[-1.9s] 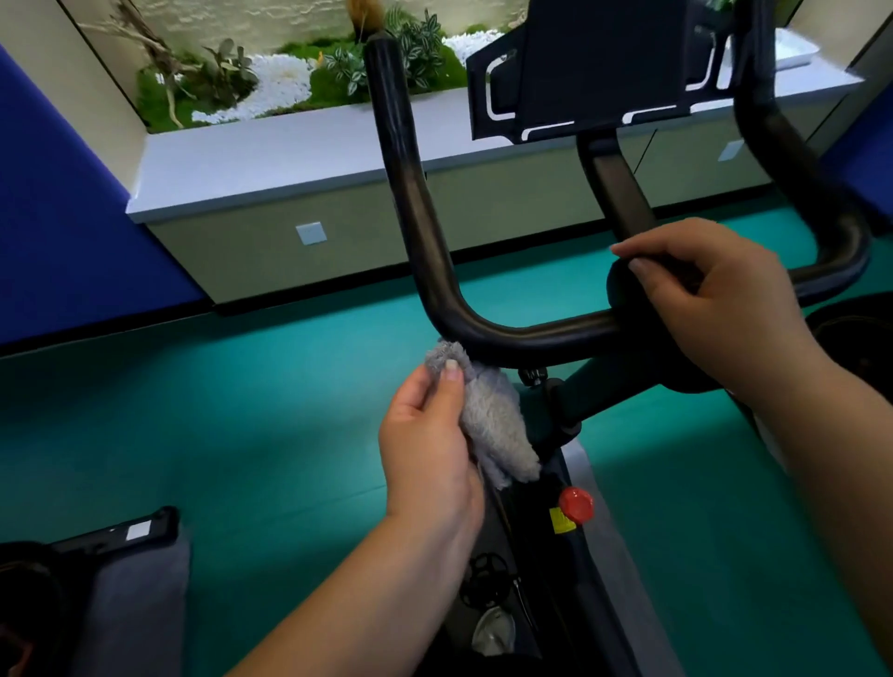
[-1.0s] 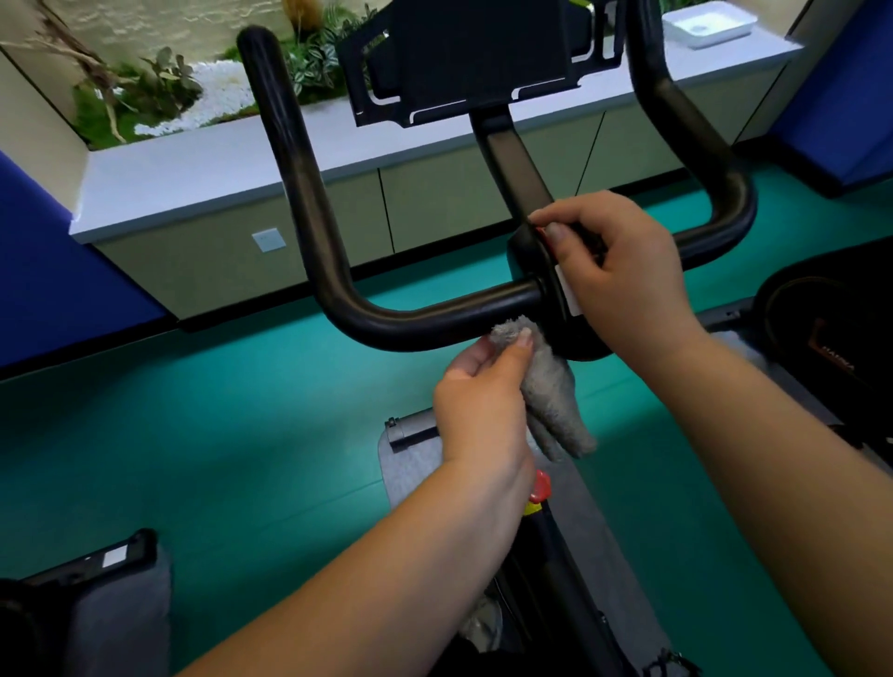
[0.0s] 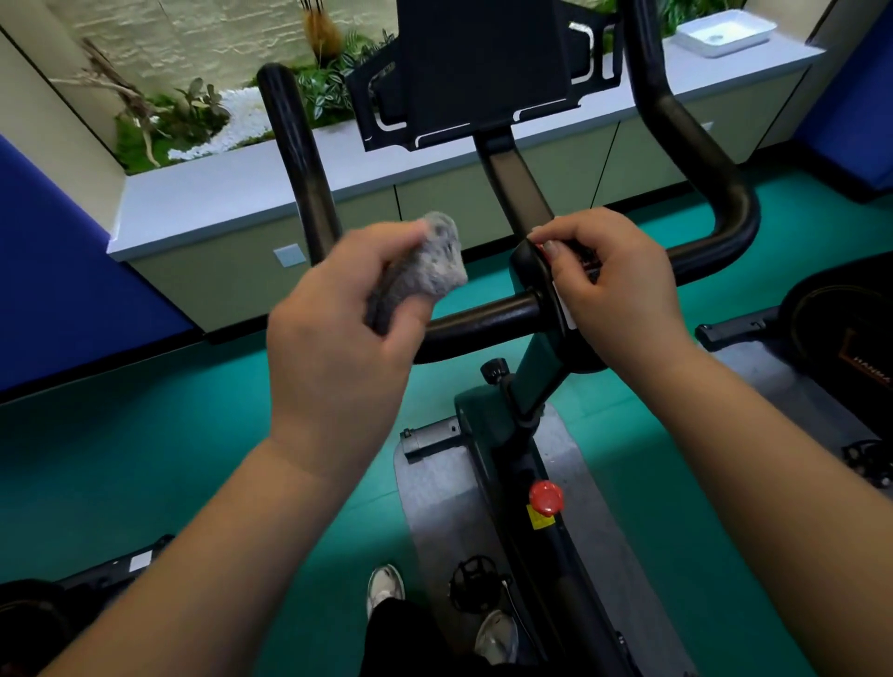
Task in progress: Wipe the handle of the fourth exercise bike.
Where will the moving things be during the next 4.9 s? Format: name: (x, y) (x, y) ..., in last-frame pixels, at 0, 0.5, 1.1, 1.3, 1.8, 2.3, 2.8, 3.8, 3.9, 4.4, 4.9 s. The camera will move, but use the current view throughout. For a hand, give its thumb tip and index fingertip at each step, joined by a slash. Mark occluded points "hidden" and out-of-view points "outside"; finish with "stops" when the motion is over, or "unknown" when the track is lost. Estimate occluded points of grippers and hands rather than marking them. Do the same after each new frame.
small gray cleaning cloth: (421, 269) (531, 309) (504, 316) (534, 309) (414, 334) (337, 250) (332, 198) (325, 240) (317, 243) (309, 142) (314, 269)
left hand: (433, 285)/(432, 233) (519, 332)/(536, 296) (488, 338)/(506, 300) (514, 327)/(531, 305) (402, 342)/(425, 316) (323, 251)/(344, 238) (321, 207)/(336, 189) (313, 252)/(328, 231) (303, 246)/(322, 224) (301, 152)/(311, 136) (303, 273)/(326, 248)
right hand: (554, 240)/(535, 233) (556, 240)/(536, 235) (554, 240)/(535, 235) (550, 240)/(529, 237) (549, 240)/(516, 236) (540, 230)/(516, 218) (539, 231)/(519, 217) (450, 237)/(430, 223) (426, 236)/(407, 223) (354, 238)/(339, 218) (373, 255)/(349, 240)

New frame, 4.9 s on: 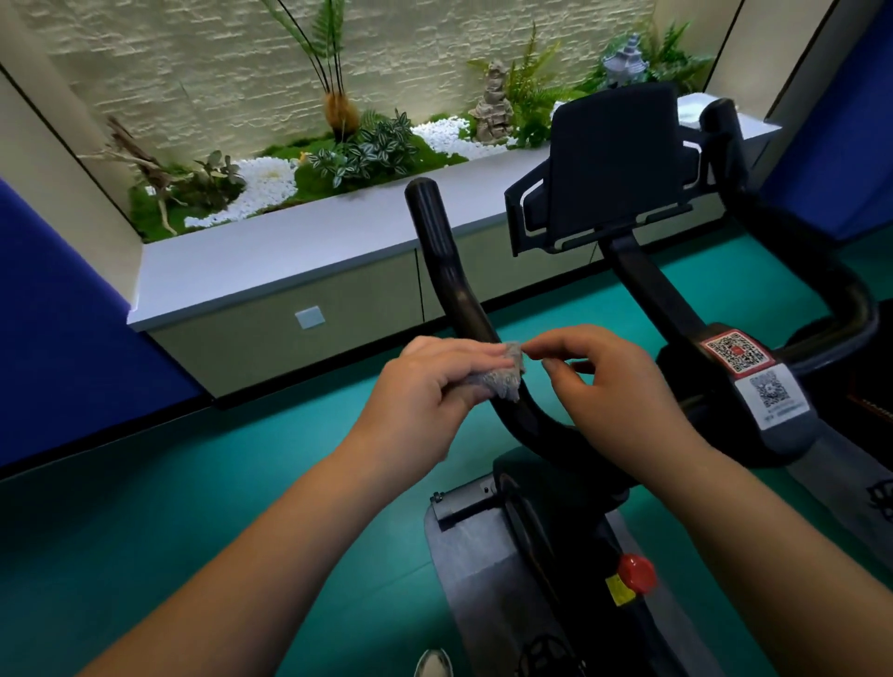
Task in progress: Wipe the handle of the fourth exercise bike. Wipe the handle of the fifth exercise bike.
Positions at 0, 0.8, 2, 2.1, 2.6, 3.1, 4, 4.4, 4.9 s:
small gray cleaning cloth: (500, 375) outside outside outside outside outside outside outside outside
left hand: (488, 380)/(511, 355) outside outside outside unknown
right hand: (547, 357)/(522, 343) outside outside outside outside outside outside outside outside

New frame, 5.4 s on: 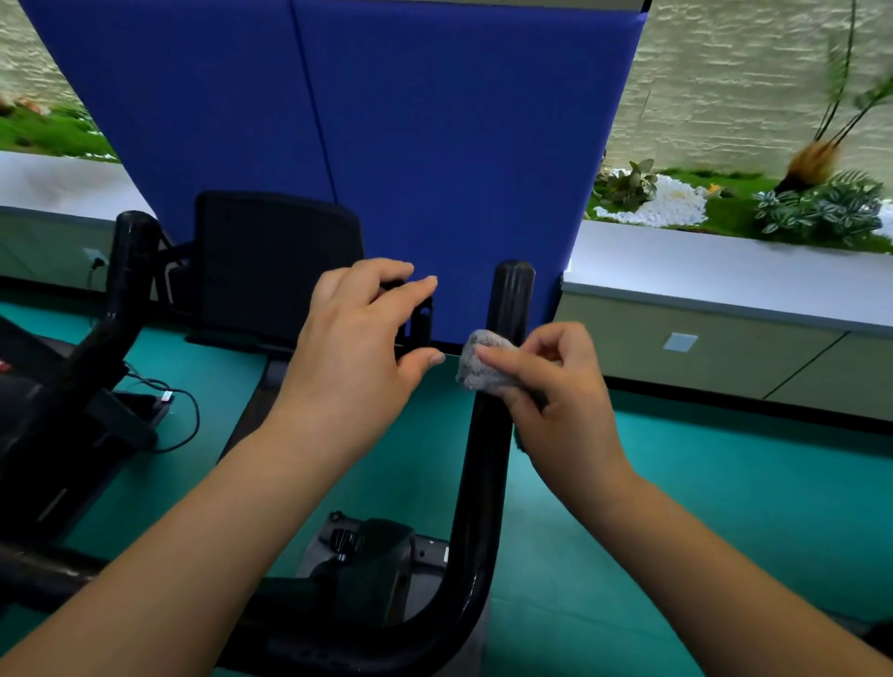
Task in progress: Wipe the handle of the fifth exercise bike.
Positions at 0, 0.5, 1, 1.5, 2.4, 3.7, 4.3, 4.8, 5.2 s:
small gray cleaning cloth: (488, 366) (486, 345) (496, 303) (532, 296) (535, 329) (467, 291) (459, 387) (483, 287) (542, 309)
left hand: (433, 352)/(420, 275) (436, 353)/(425, 271) (435, 354)/(429, 273) (436, 349)/(430, 272) (429, 351)/(427, 274) (427, 357)/(419, 272) (411, 349)/(416, 269) (416, 345)/(418, 267) (444, 351)/(418, 279)
right hand: (494, 375)/(482, 341) (494, 351)/(479, 316) (508, 315)/(502, 273) (536, 284)/(545, 245) (551, 276)/(511, 303) (467, 295)/(466, 283) (455, 386)/(445, 376) (476, 296)/(474, 280) (533, 253)/(518, 275)

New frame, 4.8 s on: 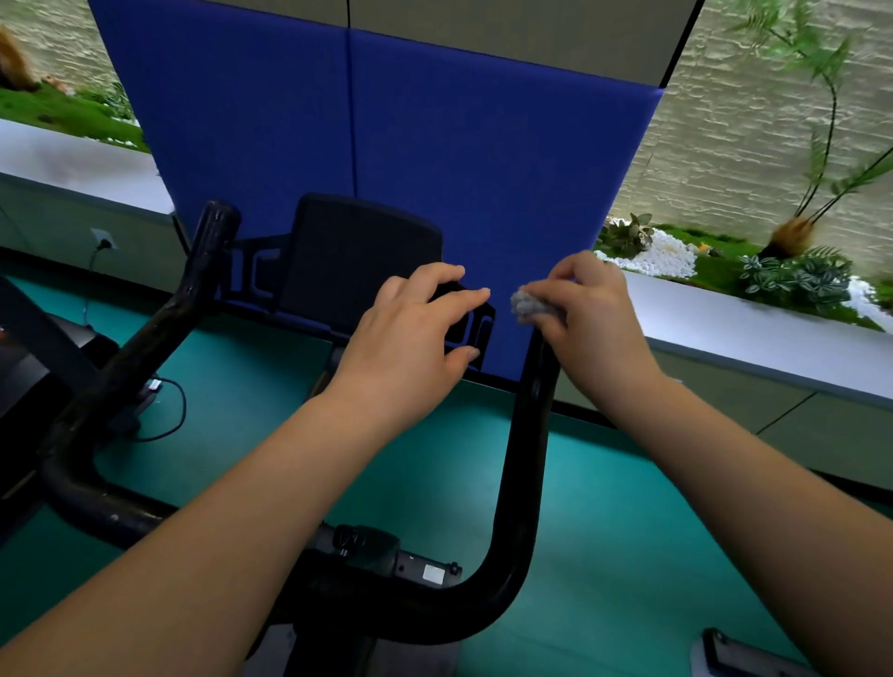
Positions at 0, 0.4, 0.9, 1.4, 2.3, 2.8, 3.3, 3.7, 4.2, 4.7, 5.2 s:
small gray cleaning cloth: (530, 304) (578, 329) (568, 347) (553, 419) (517, 388) (517, 443) (506, 533) (489, 538) (419, 598) (348, 595) (295, 579)
left hand: (475, 346)/(485, 280) (499, 354)/(482, 290) (492, 352)/(478, 291) (492, 352)/(478, 286) (425, 408)/(431, 355) (347, 475)/(367, 440) (293, 513)/(308, 474) (261, 527)/(266, 477) (242, 579)/(256, 501) (246, 570)/(255, 499) (235, 573)/(249, 497)
right hand: (524, 311)/(523, 297) (576, 280)/(560, 298) (574, 301)/(561, 302) (557, 376)/(541, 379) (508, 387)/(507, 366) (500, 439)/(498, 408) (485, 527)/(490, 493) (468, 530)/(479, 492) (417, 607)/(423, 556) (350, 607)/(349, 554) (311, 590)/(308, 553)

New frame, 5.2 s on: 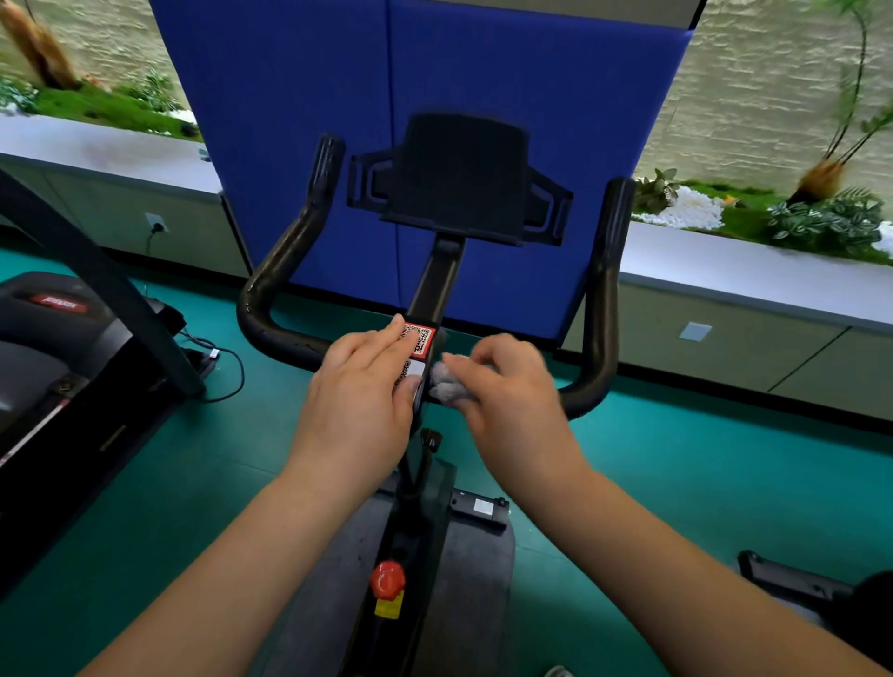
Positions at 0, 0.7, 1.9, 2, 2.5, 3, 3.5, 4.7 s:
small gray cleaning cloth: (448, 382) (497, 372) (509, 377) (509, 376) (565, 369) (608, 335) (626, 365) (475, 475)
left hand: (408, 373)/(408, 327) (411, 376)/(411, 328) (416, 372)/(412, 333) (426, 369)/(425, 333) (433, 354)/(434, 332) (436, 356)/(434, 330) (432, 353)/(431, 331) (432, 359)/(425, 325)
right hand: (460, 390)/(456, 364) (488, 364)/(475, 360) (476, 363)/(493, 366) (479, 375)/(482, 366) (549, 362)/(547, 368) (605, 320)/(592, 309) (644, 338)/(637, 335) (488, 430)/(481, 434)

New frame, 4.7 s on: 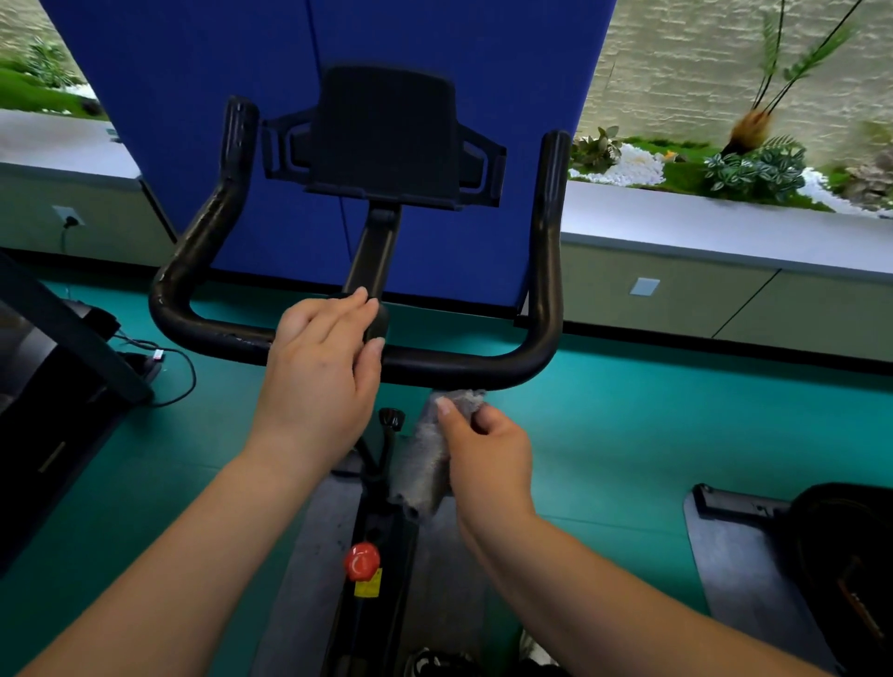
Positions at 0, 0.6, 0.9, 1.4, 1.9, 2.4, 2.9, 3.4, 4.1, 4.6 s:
small gray cleaning cloth: (430, 449) (422, 449) (398, 449) (528, 436) (578, 343) (398, 351) (478, 348) (529, 319) (535, 268) (530, 180)
left hand: (373, 336)/(363, 301) (376, 342)/(366, 301) (371, 342)/(365, 302) (364, 344)/(360, 304) (367, 340)/(362, 303) (364, 330)/(365, 301) (366, 327)/(375, 305) (409, 302)/(413, 283) (476, 219)/(471, 190) (505, 208)/(497, 152)
right hand: (439, 402)/(433, 408) (417, 397)/(422, 389) (392, 396)/(394, 391) (525, 393)/(532, 378) (569, 314)/(584, 280) (405, 363)/(404, 323) (494, 353)/(487, 324) (527, 318)/(512, 297) (539, 262)/(518, 247) (543, 178)/(530, 161)

